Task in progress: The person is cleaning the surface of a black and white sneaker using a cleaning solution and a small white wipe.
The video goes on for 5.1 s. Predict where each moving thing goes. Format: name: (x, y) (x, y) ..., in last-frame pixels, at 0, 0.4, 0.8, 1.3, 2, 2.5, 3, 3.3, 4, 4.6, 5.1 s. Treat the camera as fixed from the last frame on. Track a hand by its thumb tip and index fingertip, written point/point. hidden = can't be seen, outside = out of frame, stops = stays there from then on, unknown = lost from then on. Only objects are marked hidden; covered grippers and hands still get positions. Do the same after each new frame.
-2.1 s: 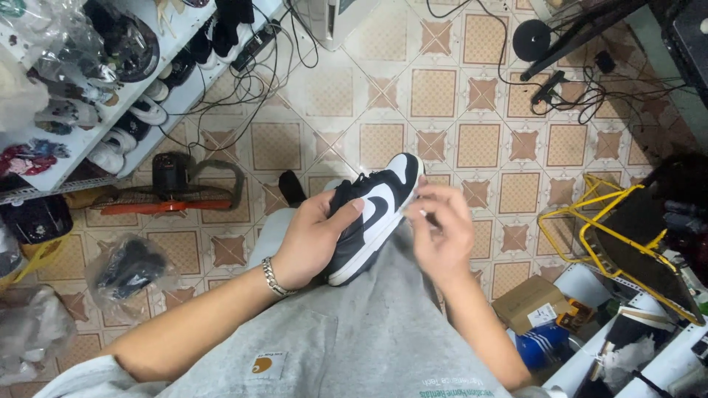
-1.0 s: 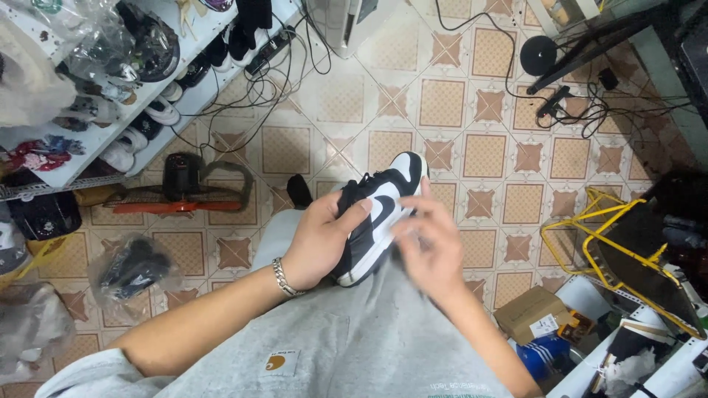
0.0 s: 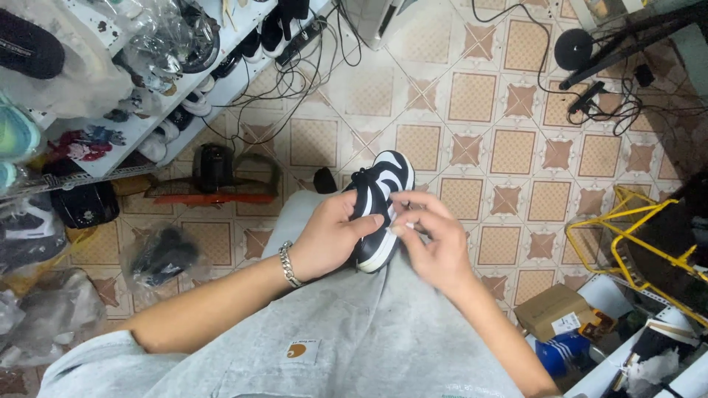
black and white sneaker: (379, 208) (374, 204) (367, 201) (357, 198) (363, 209) (382, 202) (430, 200) (466, 199) (480, 206) (464, 208) (451, 208)
small white wipe: (405, 226) (381, 251) (382, 239) (362, 254) (391, 231) (405, 245) (470, 215) (491, 203) (524, 214) (511, 217) (494, 223)
left hand: (382, 213)/(385, 208) (374, 207)/(378, 207) (368, 203)/(369, 204) (361, 197)/(364, 199) (367, 204)/(368, 206) (387, 200)/(390, 203) (435, 198)/(425, 208) (472, 221)/(459, 220) (491, 216)/(485, 217) (479, 228)/(465, 225) (471, 219)/(459, 222)
right hand: (392, 223)/(393, 226) (375, 239)/(375, 246) (369, 238)/(370, 242) (347, 259)/(351, 259) (377, 230)/(379, 238) (390, 246)/(393, 252) (457, 215)/(457, 218) (490, 201)/(487, 208) (521, 207)/(517, 216) (504, 213)/(502, 221) (490, 216)/(488, 224)

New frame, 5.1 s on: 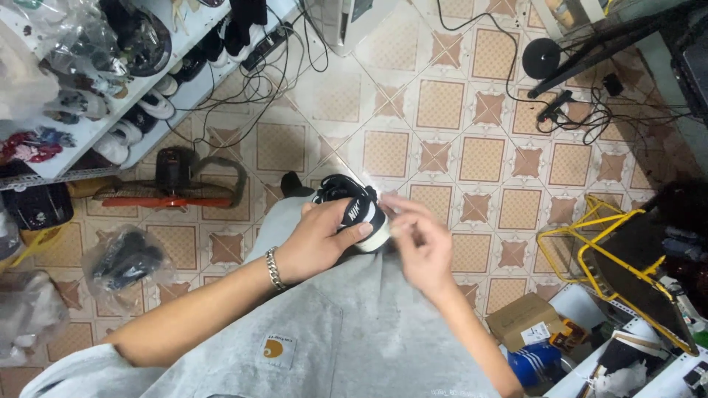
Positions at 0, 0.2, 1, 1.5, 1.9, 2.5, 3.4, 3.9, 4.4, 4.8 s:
black and white sneaker: (355, 212) (345, 213) (337, 201) (320, 229) (309, 240) (287, 254) (326, 247) (369, 246) (386, 248) (393, 251)
small white wipe: (396, 228) (375, 243) (421, 121) (359, 200) (323, 236) (321, 250) (366, 273) (412, 271) (428, 266) (416, 267)
left hand: (372, 224)/(365, 226) (362, 222)/(357, 223) (379, 100)/(379, 137) (333, 171)/(336, 194) (320, 175)/(315, 204) (303, 189)/(291, 217) (320, 278)/(331, 169) (385, 261)/(387, 250) (407, 255)/(396, 257) (417, 261)/(405, 263)
right hand: (392, 221)/(390, 229) (363, 238)/(365, 242) (408, 112)/(413, 121) (346, 192)/(350, 195) (307, 230)/(317, 233) (311, 248)/(318, 247) (370, 269)/(366, 276) (426, 270)/(416, 272) (422, 265)/(428, 262) (427, 281)/(412, 276)

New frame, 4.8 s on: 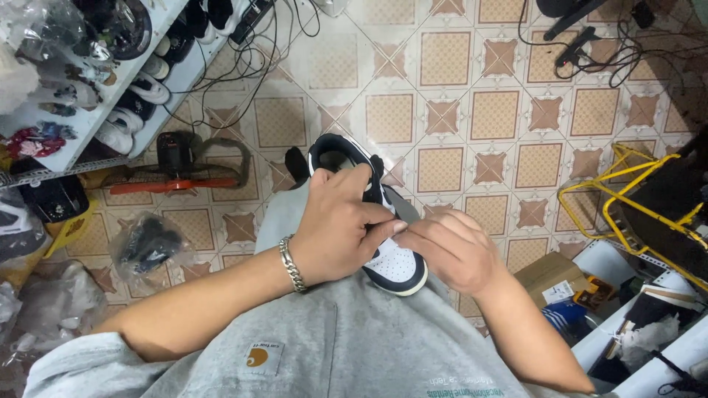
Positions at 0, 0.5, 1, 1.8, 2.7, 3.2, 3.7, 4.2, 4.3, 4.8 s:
black and white sneaker: (375, 214) (377, 217) (381, 217) (379, 220) (374, 219) (384, 190) (399, 201) (382, 173) (382, 172) (373, 190)
small white wipe: (398, 230) (404, 233) (408, 234) (402, 236) (458, 226) (507, 181) (570, 175) (515, 215) (482, 210) (458, 192)
left hand: (400, 223)/(389, 227) (404, 226)/(393, 228) (406, 225)/(396, 230) (404, 230)/(394, 233) (390, 257)/(388, 236) (370, 219)/(347, 192) (373, 266)/(400, 209) (385, 203)/(397, 171) (390, 203)/(405, 180) (397, 228)/(426, 192)
right hand: (409, 243)/(396, 239) (416, 251)/(400, 242) (419, 262)/(401, 243) (420, 257)/(403, 246) (458, 228)/(455, 229) (517, 189)/(514, 187) (585, 190)/(577, 174) (508, 210)/(503, 218) (474, 210)/(482, 209) (467, 200)/(464, 195)

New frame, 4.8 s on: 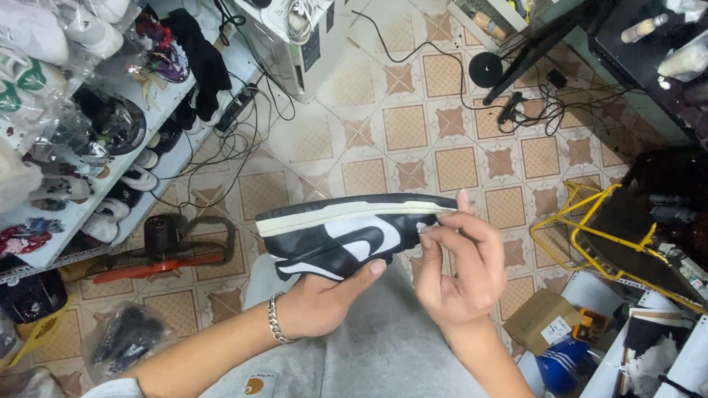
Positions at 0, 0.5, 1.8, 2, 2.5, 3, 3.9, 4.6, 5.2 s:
black and white sneaker: (356, 235) (347, 244) (405, 240) (397, 229) (385, 227) (381, 230) (368, 248) (395, 250) (389, 255)
small white wipe: (425, 228) (413, 237) (502, 189) (486, 209) (444, 204) (418, 226) hidden (449, 184) (454, 200)
left hand: (380, 264)/(400, 232) (372, 271)/(388, 242) (371, 278)/(411, 241) (378, 270)/(409, 242) (372, 267)/(396, 231) (358, 253)/(388, 228) (372, 275)/(392, 255) (370, 289)/(373, 297) (405, 268)/(407, 246)
right hand: (433, 232)/(430, 230) (425, 238)/(421, 236) (507, 193)/(506, 190) (496, 211)/(484, 216) (451, 204)/(446, 201) (425, 223)/(418, 227) (430, 259)/(424, 257) (456, 182)/(448, 185) (458, 203)/(455, 203)

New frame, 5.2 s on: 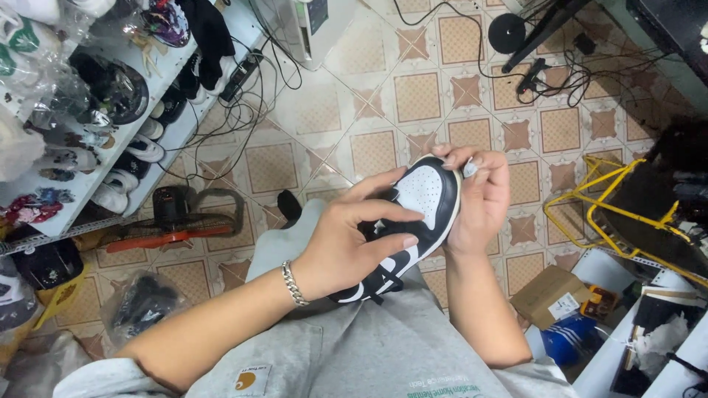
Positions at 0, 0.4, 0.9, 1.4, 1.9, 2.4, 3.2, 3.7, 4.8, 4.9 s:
black and white sneaker: (398, 227) (407, 217) (409, 215) (420, 211) (428, 215) (434, 217) (431, 207) stops
small white wipe: (470, 168) (475, 177) (478, 184) (448, 223) (446, 222) (444, 216) (449, 217) (448, 218) (474, 193) (513, 198)
left hand: (414, 240)/(418, 217) (412, 227)/(424, 193) (415, 231)/(418, 225) (415, 222)/(413, 233) (418, 228)/(404, 238) (415, 233)/(422, 240) (416, 219)/(418, 229) (414, 225)/(418, 231) (419, 214)/(420, 222) (426, 213)/(414, 224)
right hand: (475, 171)/(472, 171) (485, 181)/(481, 181) (483, 189)/(483, 188) (448, 230)/(451, 226) (458, 228)/(449, 224) (460, 209)/(452, 209) (460, 218)/(455, 216) (462, 219)/(455, 219) (487, 197)/(475, 198) (522, 202)/(517, 204)

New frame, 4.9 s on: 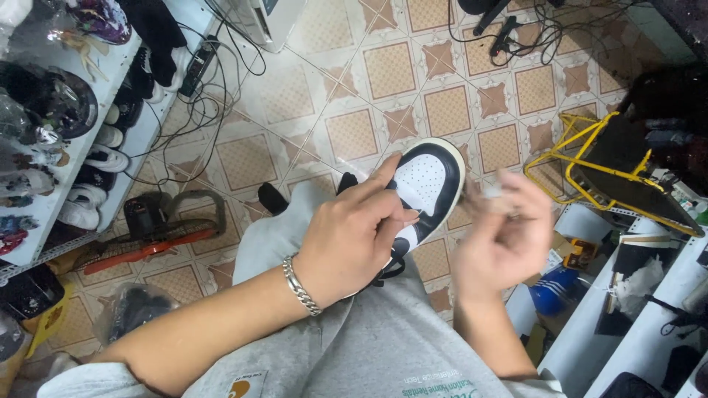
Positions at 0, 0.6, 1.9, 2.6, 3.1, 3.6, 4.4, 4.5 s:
black and white sneaker: (412, 210) (416, 221) (321, 246) (318, 254) (317, 257) (316, 257) stops
small white wipe: (491, 193) (498, 144) (370, 260) (370, 272) (369, 275) (369, 269) (425, 207) (366, 244)
left hand: (405, 216)/(393, 229) (411, 218)/(388, 188) (339, 234)/(313, 233) (340, 241)/(319, 239) (339, 248)/(318, 248) (340, 246)/(316, 248) (304, 247)/(276, 279) (321, 244)/(291, 278)
right hand: (500, 197)/(496, 198) (507, 146)/(503, 138) (372, 254)/(372, 252) (361, 274)/(362, 272) (361, 277)/(362, 277) (368, 266)/(365, 266) (418, 209)/(425, 199) (363, 243)/(363, 240)

